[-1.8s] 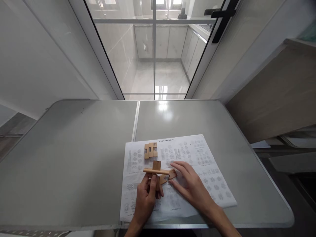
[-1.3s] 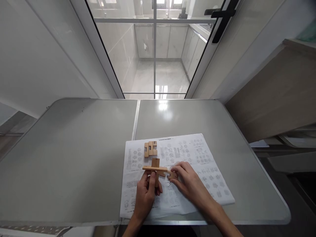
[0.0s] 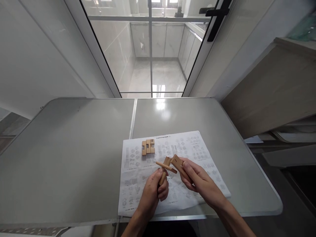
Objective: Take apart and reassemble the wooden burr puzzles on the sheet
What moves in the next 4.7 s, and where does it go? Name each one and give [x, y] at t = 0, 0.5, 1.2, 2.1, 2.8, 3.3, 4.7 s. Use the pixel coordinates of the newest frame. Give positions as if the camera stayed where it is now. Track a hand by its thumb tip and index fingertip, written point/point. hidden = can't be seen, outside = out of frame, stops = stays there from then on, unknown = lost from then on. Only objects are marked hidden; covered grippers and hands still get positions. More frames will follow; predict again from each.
flat wooden piece with side notch: [180, 165] [167, 171] [165, 174] [166, 166] [172, 166] [201, 142] [204, 140]
flat wooden piece with side notch: [165, 166] [161, 173] [162, 178] [167, 174] [172, 168] [202, 142] [205, 140]
flat wooden piece with closed slot: [166, 167] [158, 165] [159, 166] [172, 167] [174, 165] [202, 141] [205, 140]
left hand: [163, 168]/[167, 177] [160, 170]/[160, 183] [162, 173]/[161, 185] [165, 176]/[167, 182] [162, 169]/[167, 179] [163, 171]/[168, 177] [149, 155]/[145, 148]
right hand: [182, 162]/[169, 162] [171, 168]/[162, 167] [171, 170]/[164, 164] [175, 169]/[173, 167] [181, 168]/[179, 168] [206, 144]/[210, 147] [190, 162]/[190, 168]

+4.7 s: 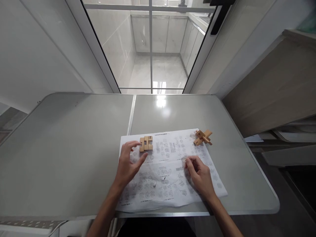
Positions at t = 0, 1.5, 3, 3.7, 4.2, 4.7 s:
burr puzzle of square notched wooden blocks: [146, 144] [164, 170] [161, 173] [163, 178] [163, 175] [162, 175]
left hand: [145, 153]/[141, 145] [166, 182]/[168, 159] [155, 165]/[169, 162] [161, 169]/[173, 170] [159, 168]/[174, 172] [156, 168]/[174, 174]
right hand: [187, 160]/[187, 166] [179, 167]/[177, 163] [167, 178]/[158, 159] [165, 178]/[156, 162] [165, 181]/[158, 160] [165, 180]/[157, 166]

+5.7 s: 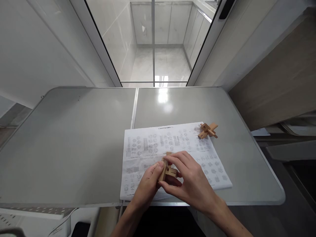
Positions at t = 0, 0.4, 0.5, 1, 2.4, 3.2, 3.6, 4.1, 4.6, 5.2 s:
burr puzzle of square notched wooden blocks: [169, 170] [169, 170] [169, 170] [160, 164] [160, 168] [164, 174] [161, 175] [164, 184] [178, 156] [213, 145]
left hand: [165, 161]/[176, 165] [165, 162]/[175, 166] [166, 162]/[175, 166] [155, 156]/[162, 157] [167, 179]/[159, 155] [168, 184]/[172, 162] [169, 188]/[169, 160] [166, 200]/[174, 166] [166, 175]/[161, 147] [146, 153]/[147, 149]
right hand: [165, 177]/[162, 161] [165, 177]/[163, 162] [166, 177]/[162, 162] [171, 169]/[170, 153] [173, 171]/[165, 159] [165, 179]/[158, 172] [168, 171]/[163, 169] [167, 179]/[179, 189] [185, 155]/[187, 175] [213, 147]/[212, 153]

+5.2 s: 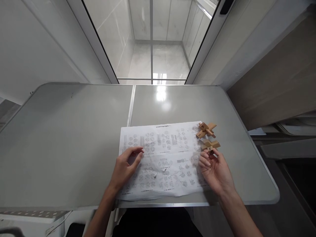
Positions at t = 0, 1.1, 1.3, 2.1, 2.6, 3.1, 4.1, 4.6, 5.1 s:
right hand: [210, 148]/[210, 154] [177, 164]/[177, 173] [177, 164]/[177, 173] [177, 164]/[177, 173] [177, 164]/[177, 172] [177, 164]/[177, 172] [177, 164]/[177, 172] [202, 141]/[195, 148] [206, 123]/[204, 124]

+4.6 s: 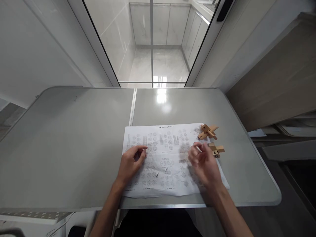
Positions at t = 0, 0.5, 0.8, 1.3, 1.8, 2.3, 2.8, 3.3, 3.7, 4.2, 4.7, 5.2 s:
flat wooden piece with side notch: [208, 132] [211, 131] [207, 129] [171, 147] [158, 166] [158, 171] [159, 175] [164, 174] [167, 171] [170, 172] [173, 176] [179, 171]
flat wooden piece with side notch: [208, 132] [212, 130] [207, 127] [170, 147] [162, 162] [163, 164] [165, 167] [167, 167] [164, 168] [164, 169] [168, 172] [184, 165]
flat wooden piece with closed slot: [208, 132] [211, 131] [207, 125] [169, 143] [157, 163] [156, 164] [157, 165] [160, 163] [166, 163] [172, 163] [175, 168] [177, 167]
left hand: [145, 151]/[148, 149] [144, 151]/[147, 149] [144, 151]/[147, 149] [152, 152]/[154, 148] [156, 171]/[163, 153] [159, 182]/[159, 149] [162, 194]/[158, 150] [169, 187]/[163, 150] [171, 185]/[166, 150] [171, 185]/[170, 151] [171, 187]/[175, 155] [182, 186]/[181, 149]
right hand: [203, 142]/[195, 148] [206, 124]/[204, 125] [203, 125]/[199, 129] [172, 153]/[177, 165] [165, 171]/[176, 181] [167, 177]/[175, 185] [170, 179]/[165, 181] [170, 175]/[171, 183] [174, 165]/[164, 175] [176, 162]/[163, 172] [180, 162]/[167, 173] [186, 158]/[165, 171]

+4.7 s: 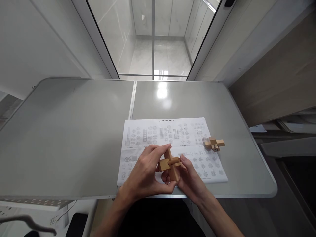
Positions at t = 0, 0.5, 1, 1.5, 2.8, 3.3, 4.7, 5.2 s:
flat wooden piece with side notch: [172, 167] [178, 163] [179, 161] [139, 138] [134, 135] stops
flat wooden piece with side notch: [166, 164] [183, 158] [180, 157] [174, 158] [158, 163] [157, 166] [129, 139] [130, 139]
flat wooden piece with closed slot: [174, 161] [176, 159] [178, 158] [179, 156] [166, 163] [166, 169] [140, 131] [142, 132]
left hand: [169, 178]/[174, 147] [180, 177]/[181, 141] [183, 177]/[179, 139] [145, 147]/[136, 125] [157, 162]/[160, 163] [157, 166]/[159, 167] [134, 142]/[126, 136] [136, 146]/[127, 136]
right hand: [178, 154]/[165, 165] [185, 151]/[164, 163] [187, 150]/[166, 160] [190, 149]/[171, 157] [170, 161]/[163, 161] [171, 165]/[167, 167] [142, 137]/[141, 132] [155, 148]/[153, 144]

